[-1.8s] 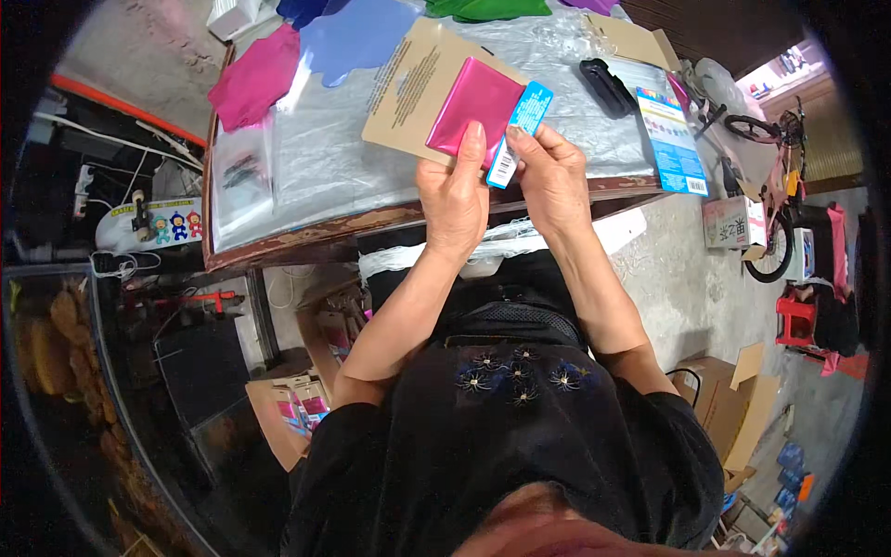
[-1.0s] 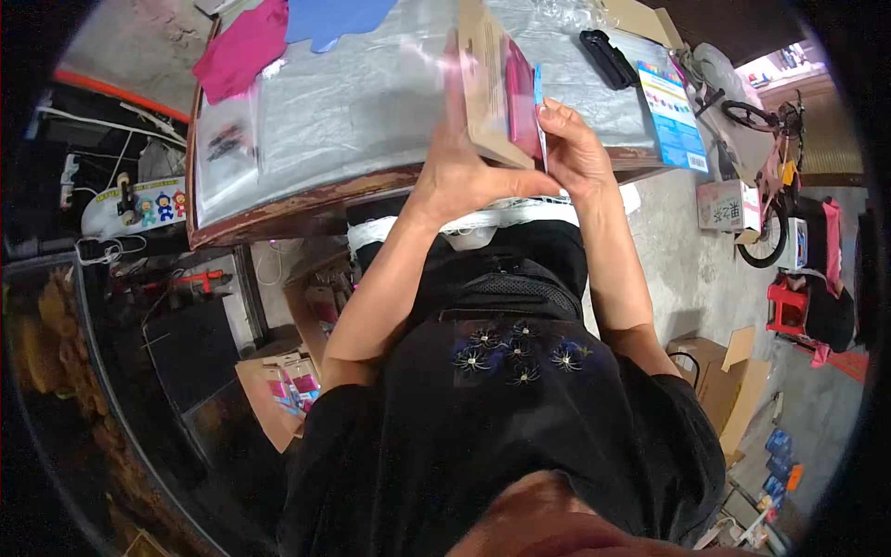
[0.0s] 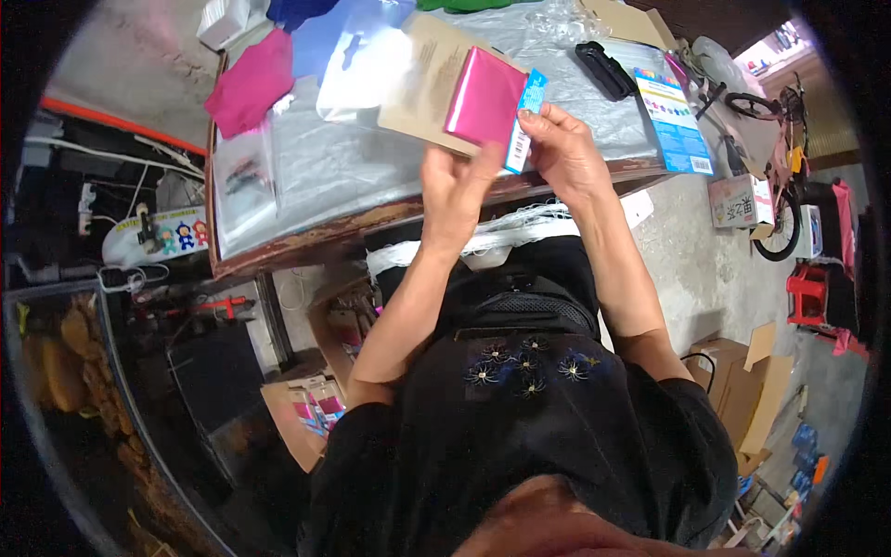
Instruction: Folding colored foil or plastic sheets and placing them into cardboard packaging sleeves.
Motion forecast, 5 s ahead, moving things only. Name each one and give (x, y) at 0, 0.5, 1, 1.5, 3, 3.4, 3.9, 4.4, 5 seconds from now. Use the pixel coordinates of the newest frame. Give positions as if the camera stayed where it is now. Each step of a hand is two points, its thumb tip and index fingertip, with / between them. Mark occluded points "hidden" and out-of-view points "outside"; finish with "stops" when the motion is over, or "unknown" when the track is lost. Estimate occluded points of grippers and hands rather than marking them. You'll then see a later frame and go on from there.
cardboard sleeve with pink foil sheet: (466, 92) (458, 84) (450, 82) (459, 87) (443, 63) (458, 66) (489, 93) (509, 114) (503, 125)
clear plastic bag: (373, 63) (412, 58) (431, 68) (449, 79) (443, 63) (465, 69) (500, 94) (520, 113) (515, 124)
left hand: (514, 150)/(487, 109) (467, 124)/(481, 108) (477, 139)/(473, 113) (477, 141)/(486, 142) (474, 135)/(490, 130) (497, 151)/(505, 148) (380, 100)/(400, 100) (426, 120)/(408, 80) (451, 169)/(430, 93)
right hand: (523, 120)/(516, 115) (508, 108)/(514, 98) (536, 93)/(522, 81) (542, 102)/(532, 98) (518, 102)/(512, 97) (518, 127)/(512, 121) (559, 134)/(555, 129) (579, 141)/(576, 140) (576, 143)/(580, 142)

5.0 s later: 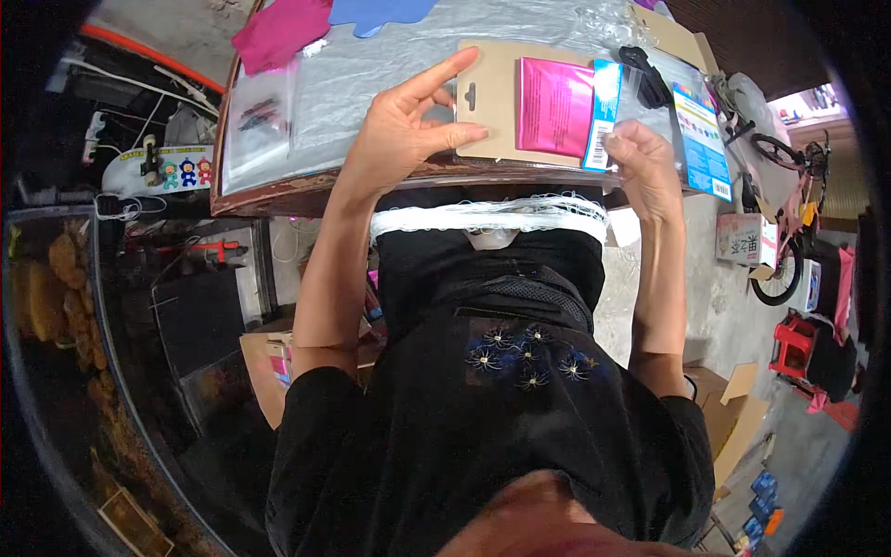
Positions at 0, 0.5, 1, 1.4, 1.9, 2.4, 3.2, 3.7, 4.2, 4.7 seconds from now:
cardboard sleeve with pink foil sheet: (539, 106) (523, 133) (517, 72) (523, 68) (523, 111) (500, 117) (431, 96) (433, 96) (429, 96) (452, 99)
clear plastic bag: (551, 107) (535, 127) (518, 67) (523, 65) (523, 101) (499, 106) (443, 97) (442, 97) (439, 98) (460, 100)
left hand: (480, 137)/(472, 59) (467, 96)/(455, 45) (485, 24)/(500, 46) (479, 28)/(505, 50) (481, 52)/(497, 56) (462, 53)/(477, 57) (497, 103)/(457, 79) (492, 89)/(466, 81) (483, 97)/(470, 94) (503, 106)/(494, 102)
right hand: (607, 139)/(610, 139) (598, 122)/(601, 124) (578, 76)/(574, 91) (575, 50)/(570, 62) (574, 113)/(565, 113) (552, 126)/(543, 129) (676, 75)/(675, 70) (696, 64)/(698, 58) (537, 99)/(535, 90) (516, 77)/(519, 72)

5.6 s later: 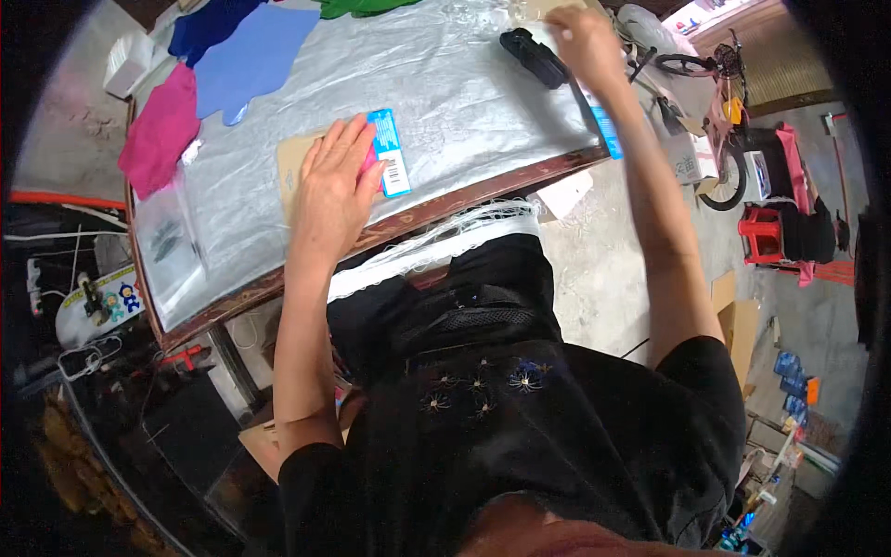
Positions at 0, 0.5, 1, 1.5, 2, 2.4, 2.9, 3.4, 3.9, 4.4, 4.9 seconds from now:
cardboard sleeve with pink foil sheet: (343, 163) (343, 163) (343, 163) (343, 163) (343, 163) (343, 163) (343, 163) (343, 163) (341, 173) (373, 106) (387, 107)
clear plastic bag: (352, 160) (352, 160) (352, 160) (352, 160) (352, 160) (352, 160) (352, 160) (352, 160) (351, 169) (372, 100) (386, 101)
right hand: (555, 28)/(556, 24) (574, 39)/(570, 30) (575, 39)/(572, 29) (594, 27)/(592, 19) (471, 118)/(466, 110) (470, 117)/(465, 110) (456, 114)/(452, 108) (506, 70)/(499, 62) (578, 26)/(573, 15) (445, 80)/(433, 111) (430, 62)/(427, 81)

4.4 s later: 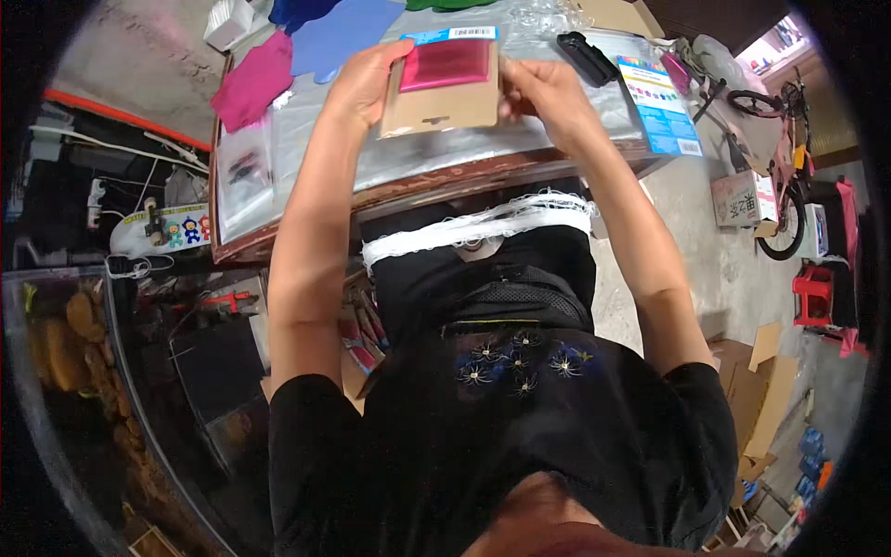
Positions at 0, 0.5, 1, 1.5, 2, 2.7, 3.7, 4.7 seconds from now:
cardboard sleeve with pink foil sheet: (443, 79) (455, 83) (482, 136) (489, 160) (502, 175) (494, 198) (462, 140) (444, 129)
clear plastic bag: (443, 75) (455, 79) (478, 128) (488, 154) (501, 171) (494, 193) (462, 140) (444, 129)
left hand: (413, 41)/(422, 49) (416, 57)/(430, 66) (417, 85)/(438, 80) (429, 112)/(453, 106) (451, 116)/(470, 108) (494, 145)/(503, 131) (442, 85)/(454, 75) (412, 87)/(416, 79)
right hand: (502, 62)/(492, 88) (491, 47)/(488, 63) (522, 116)/(518, 123) (523, 108)/(520, 115) (533, 96)/(521, 96) (517, 127)/(509, 108) (723, 123)/(722, 109) (583, 218)/(573, 201)

